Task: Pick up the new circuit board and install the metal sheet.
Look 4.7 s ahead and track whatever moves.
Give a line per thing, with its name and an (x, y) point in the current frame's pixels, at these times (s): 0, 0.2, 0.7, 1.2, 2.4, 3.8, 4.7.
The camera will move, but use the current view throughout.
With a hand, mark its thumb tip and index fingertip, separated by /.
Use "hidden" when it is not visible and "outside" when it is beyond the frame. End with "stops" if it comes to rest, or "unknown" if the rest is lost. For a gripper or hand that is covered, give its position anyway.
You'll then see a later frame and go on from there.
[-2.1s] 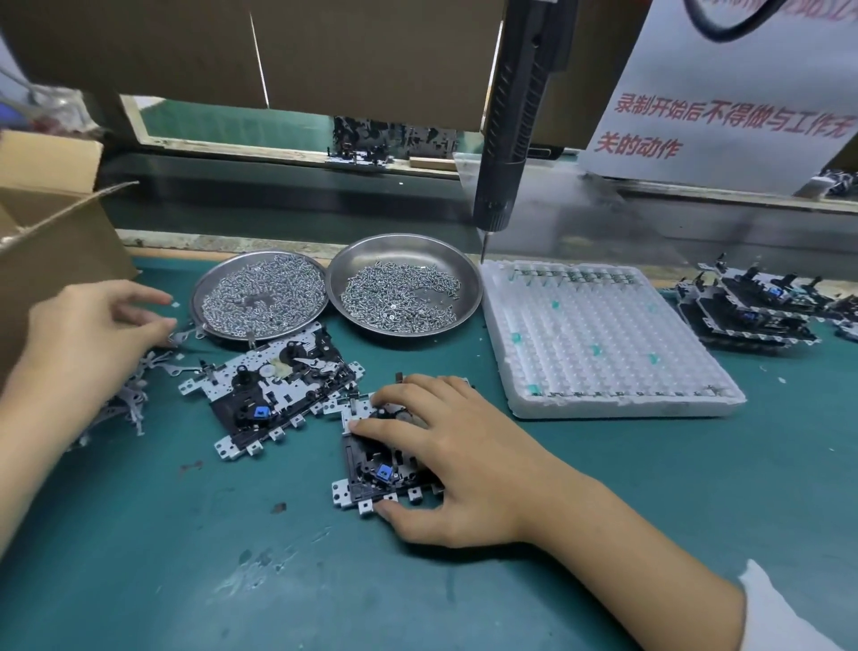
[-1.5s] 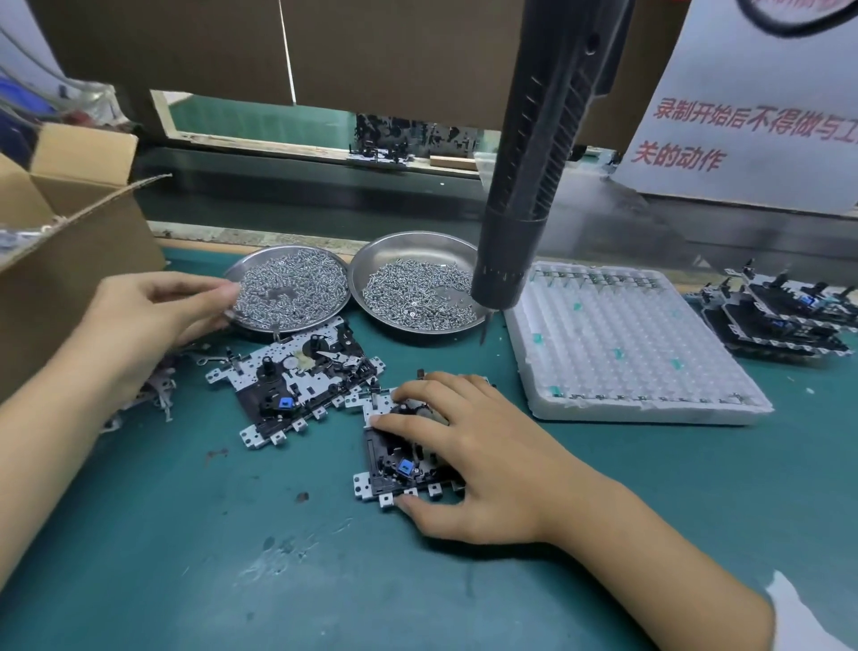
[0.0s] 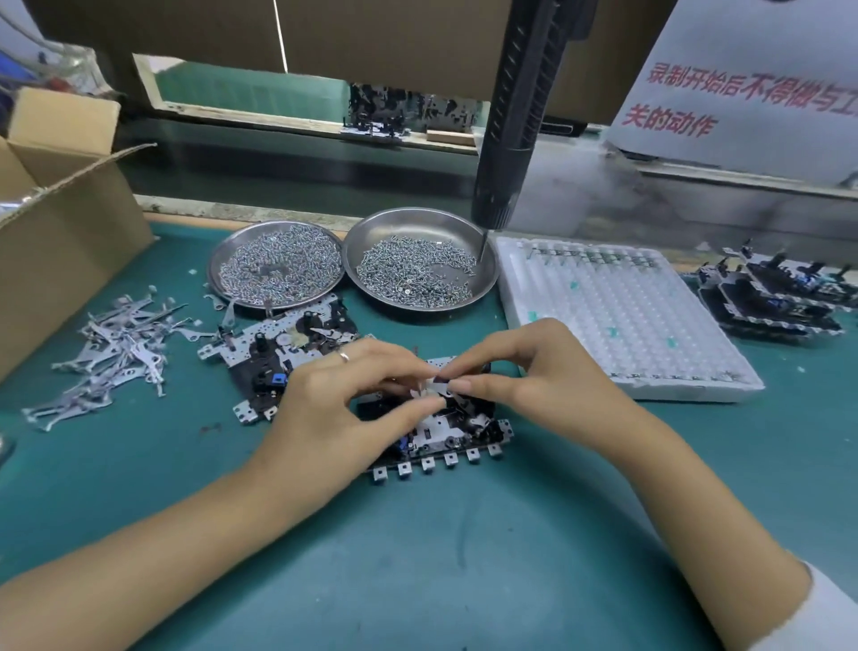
thin silver metal sheet lever: (429, 391) (437, 401) (429, 416) (429, 420) (431, 417) hidden hidden
left hand: (442, 401)/(440, 374) (439, 399)/(443, 390) (435, 430)/(436, 410) (448, 438)/(438, 412) (373, 309)/(380, 296) (359, 242)/(359, 224) (377, 278)/(359, 225)
right hand: (447, 387)/(436, 376) (442, 404)/(434, 388) (447, 418)/(432, 410) (444, 415)/(434, 419) (448, 412)/(433, 419) (371, 269)/(364, 244) (390, 279)/(384, 259)

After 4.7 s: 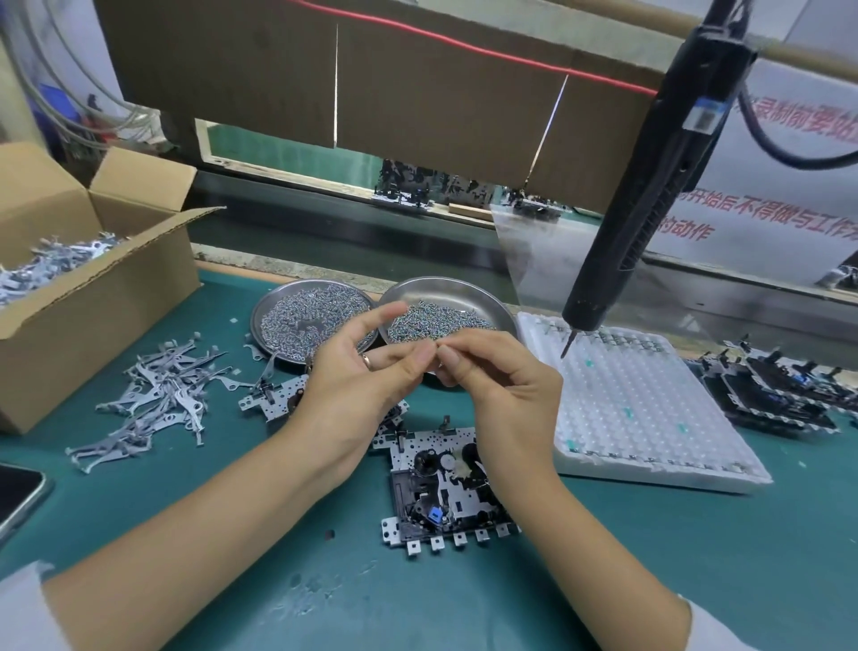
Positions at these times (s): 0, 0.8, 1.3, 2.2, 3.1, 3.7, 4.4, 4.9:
left hand: (432, 353)/(412, 301) (428, 338)/(405, 293) (369, 305)/(372, 297) (397, 321)/(405, 316) (423, 353)/(415, 327) (452, 380)/(446, 342) (452, 385)/(456, 346) (454, 384)/(460, 353)
right hand: (437, 352)/(439, 337) (448, 335)/(439, 339) (444, 336)/(438, 338) (451, 346)/(443, 324) (453, 335)/(455, 322) (464, 373)/(457, 355) (471, 375)/(456, 361) (471, 375)/(455, 365)

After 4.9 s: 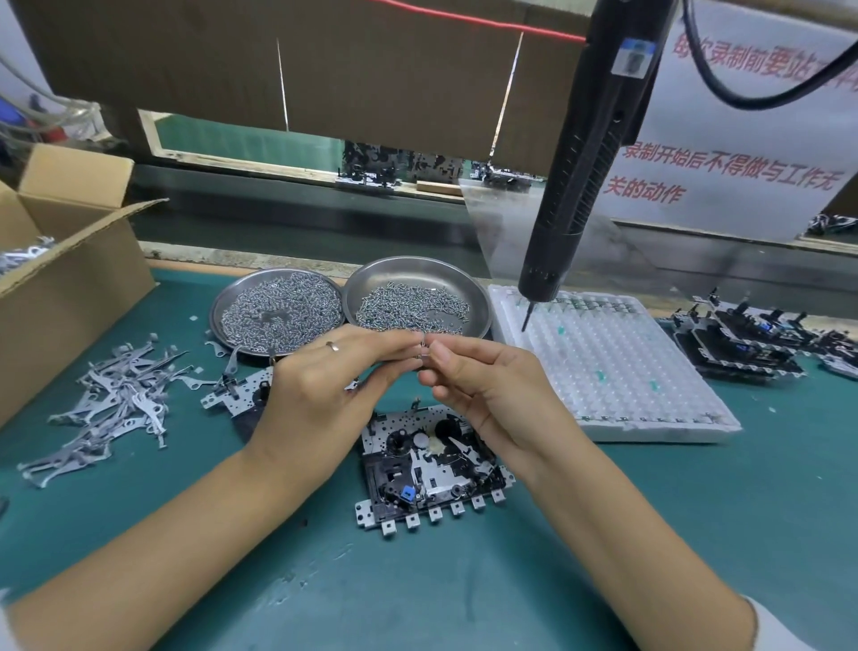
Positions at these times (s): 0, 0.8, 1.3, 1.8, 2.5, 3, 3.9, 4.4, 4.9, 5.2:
small green and silver component: hidden hidden hidden (568, 299) (438, 354) (439, 371) (437, 385) (442, 470) (439, 475) (436, 478)
left hand: (416, 362)/(419, 330) (421, 370)/(429, 322) (398, 341)/(401, 319) (410, 355)/(408, 335) (426, 373)/(434, 345) (434, 382)/(441, 363) (447, 395)/(450, 354) (423, 417)/(436, 403) (421, 431)/(432, 423) (409, 467)/(436, 441)
right hand: (432, 351)/(418, 343) (423, 359)/(413, 348) (592, 315)/(575, 300) (596, 297)/(567, 289) (449, 368)/(438, 344) (442, 385)/(440, 357) (446, 395)/(440, 376) (451, 479)/(439, 469) (443, 488)/(436, 484) (444, 488)/(437, 484)

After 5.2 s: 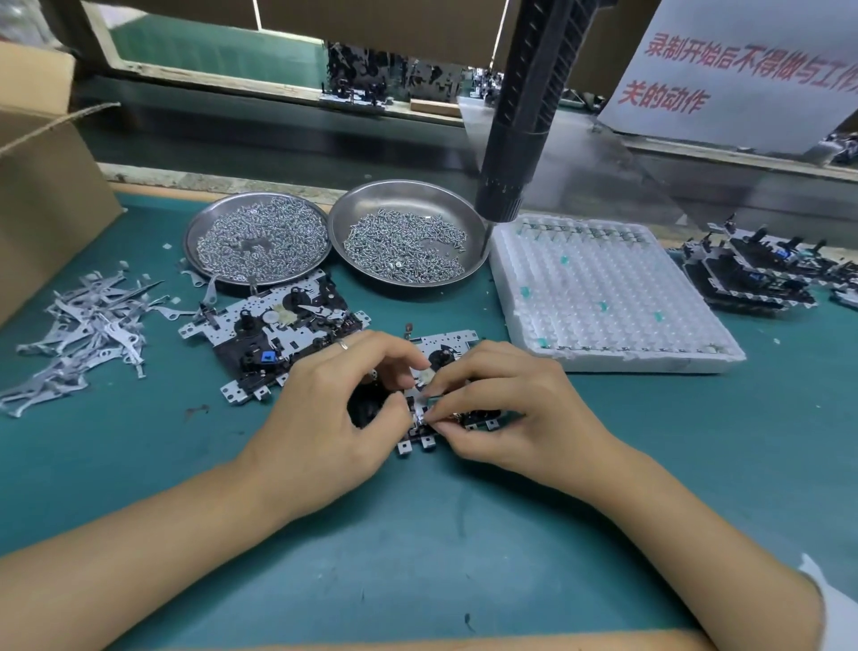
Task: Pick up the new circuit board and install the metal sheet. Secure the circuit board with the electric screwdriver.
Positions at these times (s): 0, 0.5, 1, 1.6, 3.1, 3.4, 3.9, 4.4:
black and silver circuit board mechanism: (421, 395) (421, 395) (421, 395) (425, 393) (411, 387) stops
black electric screwdriver: (547, 40) (547, 40) (547, 40) (532, 4) (538, 164) (536, 167) (536, 169) (586, 152)
left hand: (399, 394)/(427, 369) (422, 417)/(434, 383) (441, 428)/(441, 384) (443, 431)/(451, 407) (441, 424)/(439, 408) (439, 429)/(435, 411) (437, 428)/(434, 411) (437, 428)/(446, 402)
right hand: (436, 416)/(429, 413) (435, 423)/(423, 413) (447, 415)/(429, 403) (464, 102)/(554, 31) (438, 255)/(473, 234) (433, 255)/(474, 232) (429, 260)/(458, 234) (473, 236)/(489, 216)

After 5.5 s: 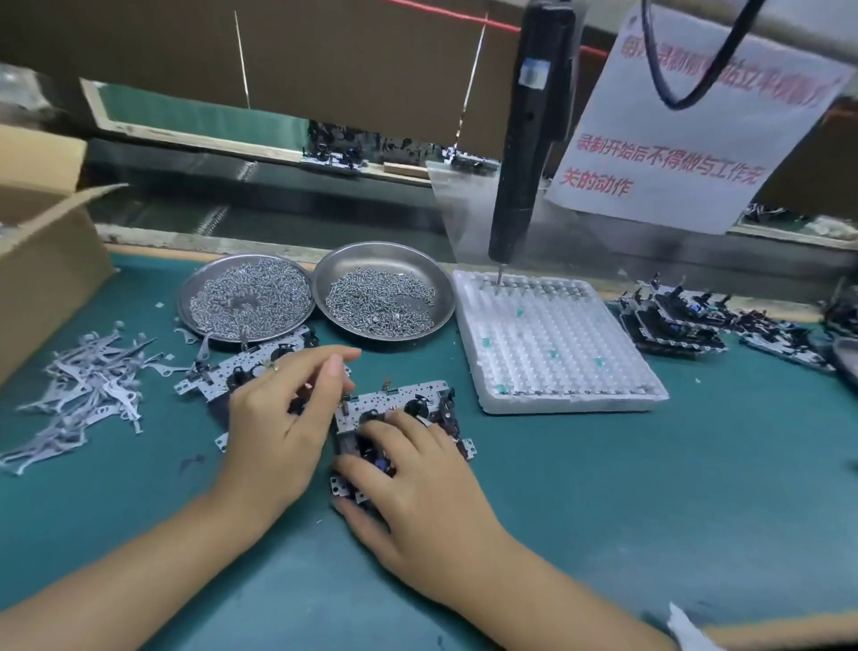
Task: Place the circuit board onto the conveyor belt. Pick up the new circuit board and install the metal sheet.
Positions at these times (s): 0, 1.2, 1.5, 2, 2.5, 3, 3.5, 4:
black and silver circuit board mechanism: (399, 443) (833, 464) hidden hidden hidden hidden hidden hidden
black and silver circuit board mechanism: (260, 384) (276, 388) (273, 384) (343, 390) (374, 372) stops
thin silver metal sheet lever: hidden hidden hidden hidden (221, 331) (358, 364) (385, 364) (372, 423)
left hand: (331, 357)/(358, 351) (378, 395)/(379, 404) (376, 383)/(374, 396) (236, 299)/(229, 303) (228, 334)/(221, 307) (357, 363)/(359, 320) (380, 374)/(378, 337) (370, 371)/(376, 350)
right hand: (340, 493)/(351, 464) (332, 433)/(318, 371) (308, 402)/(298, 377) (354, 418)/(371, 408) (362, 408)/(370, 371) (374, 393)/(374, 349) (391, 369)/(391, 348) (403, 377)/(389, 364)

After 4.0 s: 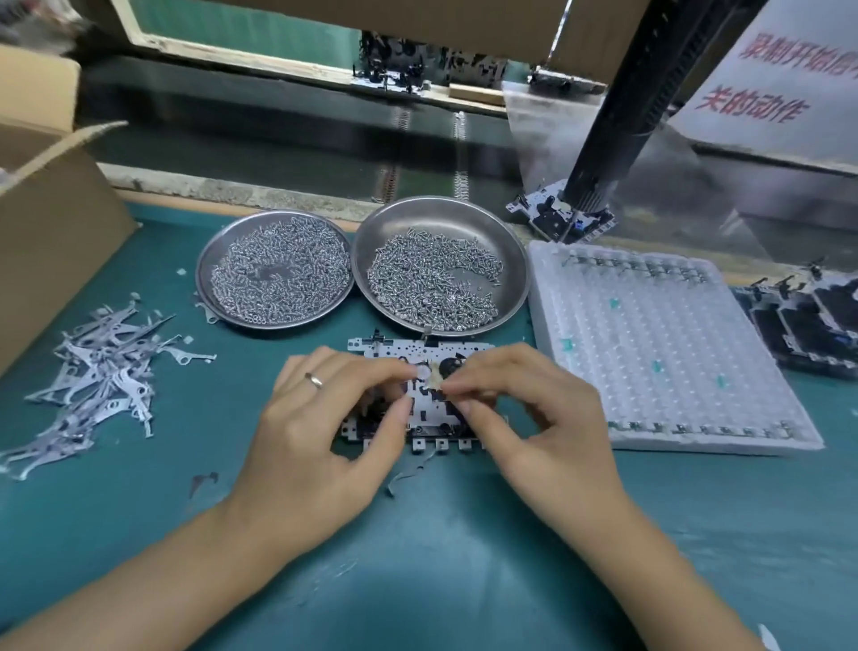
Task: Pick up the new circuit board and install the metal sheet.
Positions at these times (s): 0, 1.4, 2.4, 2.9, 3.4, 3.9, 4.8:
thin silver metal sheet lever: (410, 471) (432, 399) (427, 423) (437, 424) hidden hidden hidden
left hand: (411, 398)/(421, 370) (430, 401)/(440, 394) (435, 414)/(442, 367) (438, 419)/(446, 364) (311, 288)/(312, 263) (308, 281)/(309, 280) (395, 314)/(399, 297)
right hand: (453, 401)/(436, 388) (455, 408)/(432, 396) (453, 421)/(447, 420) (461, 396)/(447, 394) (476, 360)/(459, 339) (445, 296)/(446, 305) (444, 318)/(444, 295)

